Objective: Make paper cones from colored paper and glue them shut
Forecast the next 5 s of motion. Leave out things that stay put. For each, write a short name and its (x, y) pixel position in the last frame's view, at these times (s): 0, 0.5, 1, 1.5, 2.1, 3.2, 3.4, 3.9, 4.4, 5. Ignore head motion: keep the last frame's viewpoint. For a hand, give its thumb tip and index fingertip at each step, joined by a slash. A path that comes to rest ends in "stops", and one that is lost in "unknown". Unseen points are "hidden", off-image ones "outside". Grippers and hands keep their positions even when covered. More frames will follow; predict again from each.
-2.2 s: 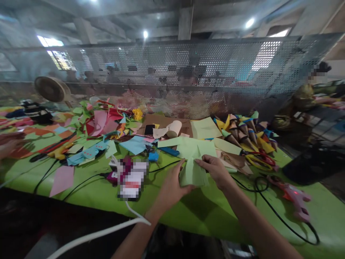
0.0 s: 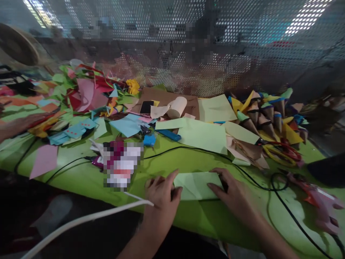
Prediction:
light green creased paper square: (198, 186) (197, 185) (197, 184) (195, 185) (197, 185) (186, 181) (190, 184) (206, 198) (204, 181) (202, 180)
left hand: (176, 186)/(178, 171) (176, 184)/(180, 184) (177, 185)/(182, 184) (193, 215)/(203, 195) (192, 218)/(200, 197) (168, 204)/(172, 180) (172, 201)/(184, 183) (181, 215)/(193, 207) (183, 179)/(182, 182) (181, 177)/(184, 171)
right hand: (211, 182)/(211, 174) (212, 180)/(211, 170) (211, 178)/(213, 170) (212, 179)/(213, 179) (218, 222)/(208, 197) (204, 190)/(190, 185) (212, 196)/(198, 203) (230, 216)/(221, 207) (221, 187)/(226, 195) (219, 184)/(212, 178)

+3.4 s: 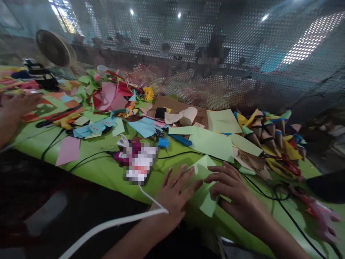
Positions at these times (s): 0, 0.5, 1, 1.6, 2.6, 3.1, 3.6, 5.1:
light green creased paper square: (204, 184) (217, 199) (214, 184) (212, 183) (211, 183) (213, 182) stops
left hand: (185, 199)/(199, 182) (194, 212)/(206, 206) (195, 180)/(194, 183) (193, 179)/(195, 174) (199, 185)/(203, 183) (207, 205)/(211, 191) (190, 202)/(200, 187) (192, 203)/(195, 187)
right hand: (224, 196)/(213, 200) (239, 218)/(231, 208) (230, 191)/(234, 199) (228, 188)/(220, 183) (227, 187)/(221, 181) (220, 208)/(212, 190) (236, 217)/(228, 199) (236, 215)/(231, 200)

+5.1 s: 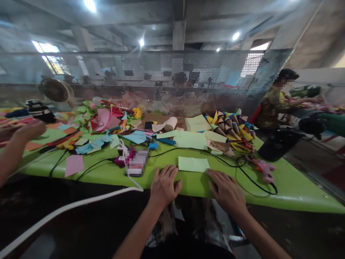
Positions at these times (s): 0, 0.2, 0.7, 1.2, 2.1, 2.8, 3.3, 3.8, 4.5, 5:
light green creased paper square: (194, 165) (194, 165) (194, 165) (194, 165) (194, 165) (193, 164) (196, 163) (191, 162) (191, 170) (192, 173)
left hand: (179, 179)/(180, 168) (179, 179)/(180, 168) (179, 178)/(180, 168) (179, 178)/(179, 168) (179, 178)/(180, 167) (180, 167)/(179, 157) (183, 169)/(184, 168) (179, 174)/(184, 166) (177, 182)/(180, 164) (178, 185)/(187, 175)
right hand: (211, 180)/(206, 172) (211, 180)/(206, 172) (211, 180)/(206, 171) (211, 180)/(207, 171) (212, 180)/(207, 170) (211, 181)/(206, 171) (213, 180)/(212, 163) (211, 170)/(209, 169) (210, 182)/(205, 176) (205, 189)/(201, 187)

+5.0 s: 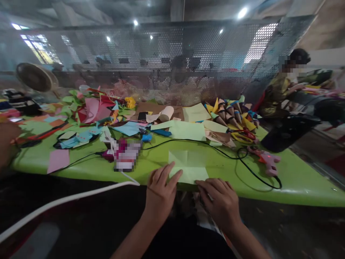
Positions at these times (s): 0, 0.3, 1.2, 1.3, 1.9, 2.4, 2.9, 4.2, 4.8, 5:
light green creased paper square: (188, 168) (188, 171) (186, 160) (187, 159) (186, 159) (186, 161) (190, 159) (191, 154) (198, 151) (197, 152)
left hand: (171, 181)/(182, 170) (172, 182)/(183, 178) (170, 168)/(172, 168) (171, 164)/(171, 167) (172, 159)/(171, 157) (181, 160)/(176, 158) (184, 162)/(180, 163) (185, 160)/(185, 160) (188, 161)/(187, 163) (181, 154)/(178, 155)
right hand: (201, 185)/(197, 183) (197, 187)/(192, 184) (208, 169)/(205, 167) (205, 165)/(204, 163) (203, 162)/(200, 158) (202, 162)/(199, 159) (197, 159)/(200, 162) (214, 150)/(215, 155) (210, 155)/(213, 159) (210, 161)/(211, 162)

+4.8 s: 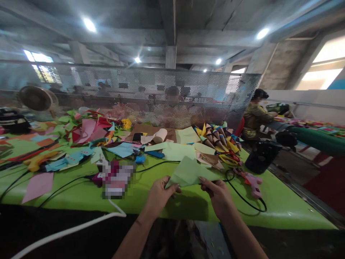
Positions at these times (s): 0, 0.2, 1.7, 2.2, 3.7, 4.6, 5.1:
light green creased paper square: (189, 173) (188, 174) (184, 172) (186, 171) (190, 178) (186, 154) (180, 145)
left hand: (179, 184)/(179, 186) (173, 177)/(170, 178) (170, 173)/(172, 176) (169, 174)/(171, 176) (176, 174)/(179, 173) (173, 155)/(175, 155) (171, 147)/(173, 148)
right hand: (200, 178)/(203, 182) (200, 184)/(201, 185) (200, 165)/(201, 161) (196, 171)/(195, 168) (185, 175)/(184, 174) (181, 154)/(180, 153) (174, 147)/(176, 148)

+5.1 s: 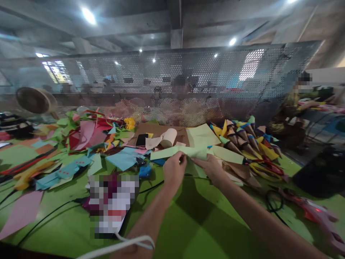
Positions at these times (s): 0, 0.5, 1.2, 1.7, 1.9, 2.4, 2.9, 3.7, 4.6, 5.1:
light green creased paper square: (197, 155) (196, 153) (196, 158) (194, 155) (196, 158) (196, 159) (193, 156) (196, 160) stops
right hand: (190, 160)/(191, 159) (190, 157)/(188, 158) (191, 159)/(189, 157) (206, 146)/(193, 150) (199, 156)/(197, 143) (196, 161)/(194, 150) (195, 162)/(192, 156) (191, 160)/(191, 162) (191, 162)/(190, 159) (188, 162)/(190, 165)

